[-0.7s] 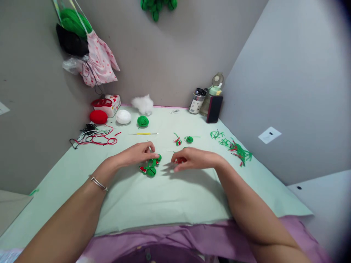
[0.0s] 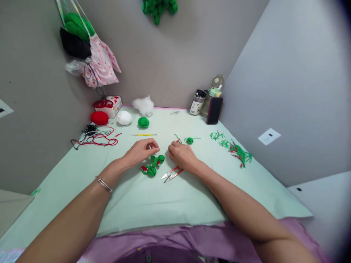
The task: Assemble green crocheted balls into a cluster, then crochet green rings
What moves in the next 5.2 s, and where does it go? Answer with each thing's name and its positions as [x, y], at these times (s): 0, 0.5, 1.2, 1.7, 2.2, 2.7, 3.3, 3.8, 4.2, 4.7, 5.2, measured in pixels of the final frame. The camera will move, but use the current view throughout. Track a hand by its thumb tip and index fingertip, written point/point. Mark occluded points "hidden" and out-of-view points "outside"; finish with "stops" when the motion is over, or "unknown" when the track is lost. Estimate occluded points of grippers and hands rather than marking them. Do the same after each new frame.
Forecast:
green crocheted ball with yarn tail: hidden hidden [185, 151] [173, 150] [176, 162] [176, 163] [174, 162] [167, 161] stops
left hand: [160, 149]/[158, 151] [168, 146]/[166, 150] [162, 142]/[160, 146] [168, 144]/[165, 150] [168, 146]/[166, 150] [169, 144]/[167, 158] [167, 141]/[171, 149] [164, 143]/[170, 141] [163, 146]/[171, 141] [163, 146]/[171, 138] [163, 147]/[172, 144]
right hand: [174, 150]/[171, 153] [170, 145]/[171, 144] [182, 154]/[180, 157] [175, 141]/[174, 143] [172, 144]/[172, 149] [175, 139]/[173, 141] [167, 148]/[166, 150] [169, 143]/[167, 144] [169, 145]/[167, 146] stops

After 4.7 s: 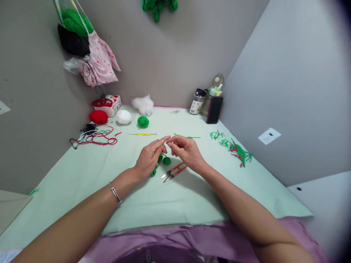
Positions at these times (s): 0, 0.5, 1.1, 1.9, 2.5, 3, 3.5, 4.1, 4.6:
green crocheted ball with yarn tail: [167, 161] [167, 161] [167, 160] [165, 161] [166, 162] [166, 162] [166, 162] [166, 155] [159, 157]
left hand: [163, 146]/[170, 137] [163, 147]/[171, 143] [163, 147]/[170, 142] [164, 148]/[170, 142] [163, 149]/[170, 145] [162, 145]/[164, 145] [164, 142]/[162, 145] [159, 142]/[155, 144] [167, 144]/[167, 137]

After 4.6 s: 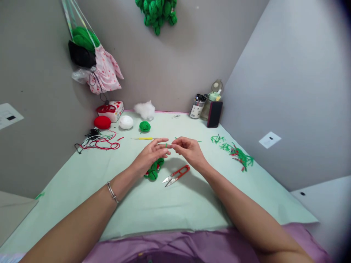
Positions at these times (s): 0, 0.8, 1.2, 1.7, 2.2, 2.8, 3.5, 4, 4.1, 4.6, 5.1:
green, red and white crocheted cluster: [154, 170] [154, 170] [154, 170] [157, 160] [158, 147] [160, 148] [164, 158] stops
green crocheted ball with yarn tail: [161, 161] [167, 159] [173, 166] [173, 154] [188, 175] [186, 178] [183, 174] [182, 165] [183, 157] [170, 168] [180, 157]
left hand: [168, 149]/[168, 141] [170, 150]/[172, 153] [165, 155]/[160, 155] [165, 147]/[166, 149] [152, 134]/[161, 135] [152, 136]/[156, 132] [166, 154]/[167, 154] [168, 151]/[167, 158] [168, 153]/[167, 158] [168, 154]/[169, 153] [168, 150]/[168, 155]
right hand: [172, 145]/[172, 147] [171, 147]/[172, 150] [185, 134]/[185, 138] [181, 137]/[181, 140] [171, 146]/[173, 148] [168, 153]/[170, 155] [171, 152]/[174, 153] [178, 141]/[180, 143] [186, 133]/[188, 136] [179, 142]/[180, 143] [184, 135]/[186, 137]

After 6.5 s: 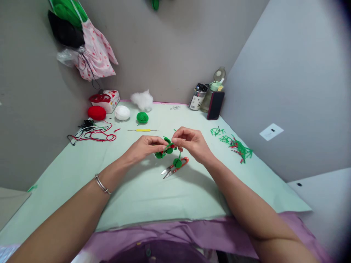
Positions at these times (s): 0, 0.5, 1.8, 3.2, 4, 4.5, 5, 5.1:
green crocheted ball with yarn tail: [177, 163] [178, 162] [176, 150] [179, 143] [180, 149] [181, 149] [182, 152] [182, 153]
left hand: [168, 148]/[169, 148] [168, 148]/[170, 148] [168, 145]/[168, 149] [164, 140]/[162, 147] [165, 140]/[163, 147] [166, 144]/[167, 144] stops
right hand: [173, 140]/[175, 142] [173, 139]/[176, 142] [170, 144]/[171, 146] [169, 147]/[170, 147] [170, 140]/[169, 144] [172, 137]/[171, 141] stops

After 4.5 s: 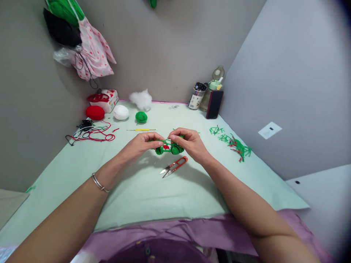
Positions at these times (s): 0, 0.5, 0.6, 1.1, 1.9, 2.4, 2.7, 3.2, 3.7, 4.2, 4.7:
green, red and white crocheted cluster: [166, 148] [166, 147] [166, 147] [165, 147] [165, 149] [165, 150] [163, 149] [161, 145] [161, 145] [159, 143] [158, 140]
green crocheted ball with yarn tail: [180, 148] [181, 151] [180, 152] [179, 150] [179, 149] [178, 150] [173, 153] [166, 145] [159, 138] [153, 131] [158, 128]
left hand: [165, 143]/[166, 143] [164, 143]/[165, 143] [164, 143]/[165, 143] [164, 144]/[165, 144] [164, 144]/[165, 146] [166, 146]/[163, 149] [165, 144]/[161, 148] [166, 138]/[164, 144] [165, 138]/[163, 141] [164, 136]/[163, 140] [160, 134]/[159, 136]
right hand: [170, 137]/[170, 141] [171, 137]/[169, 141] [171, 137]/[170, 140] [171, 138]/[169, 141] [168, 141]/[168, 145] [169, 139]/[170, 145] [170, 135]/[167, 138] [161, 146]/[167, 146] [167, 151]/[168, 153] [173, 141]/[177, 144] [173, 132]/[174, 135]

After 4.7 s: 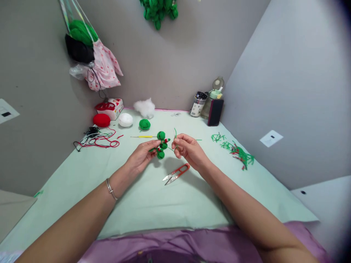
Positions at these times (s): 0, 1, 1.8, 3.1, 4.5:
green, red and white crocheted cluster: [161, 148] [165, 152] [163, 150] [168, 151] [170, 155]
green crocheted ball with yarn tail: [161, 136] [164, 142] [160, 140] [164, 140] [168, 145]
thin metal yarn needle: hidden [184, 127] [169, 145] hidden hidden
left hand: [163, 142]/[162, 143] [163, 139]/[165, 146] [159, 135]/[162, 145] [163, 138]/[169, 141] [168, 144]/[170, 144]
right hand: [175, 140]/[176, 142] [187, 131]/[182, 132] [173, 146]/[170, 148] [172, 145]/[172, 146] [173, 147]/[173, 147]

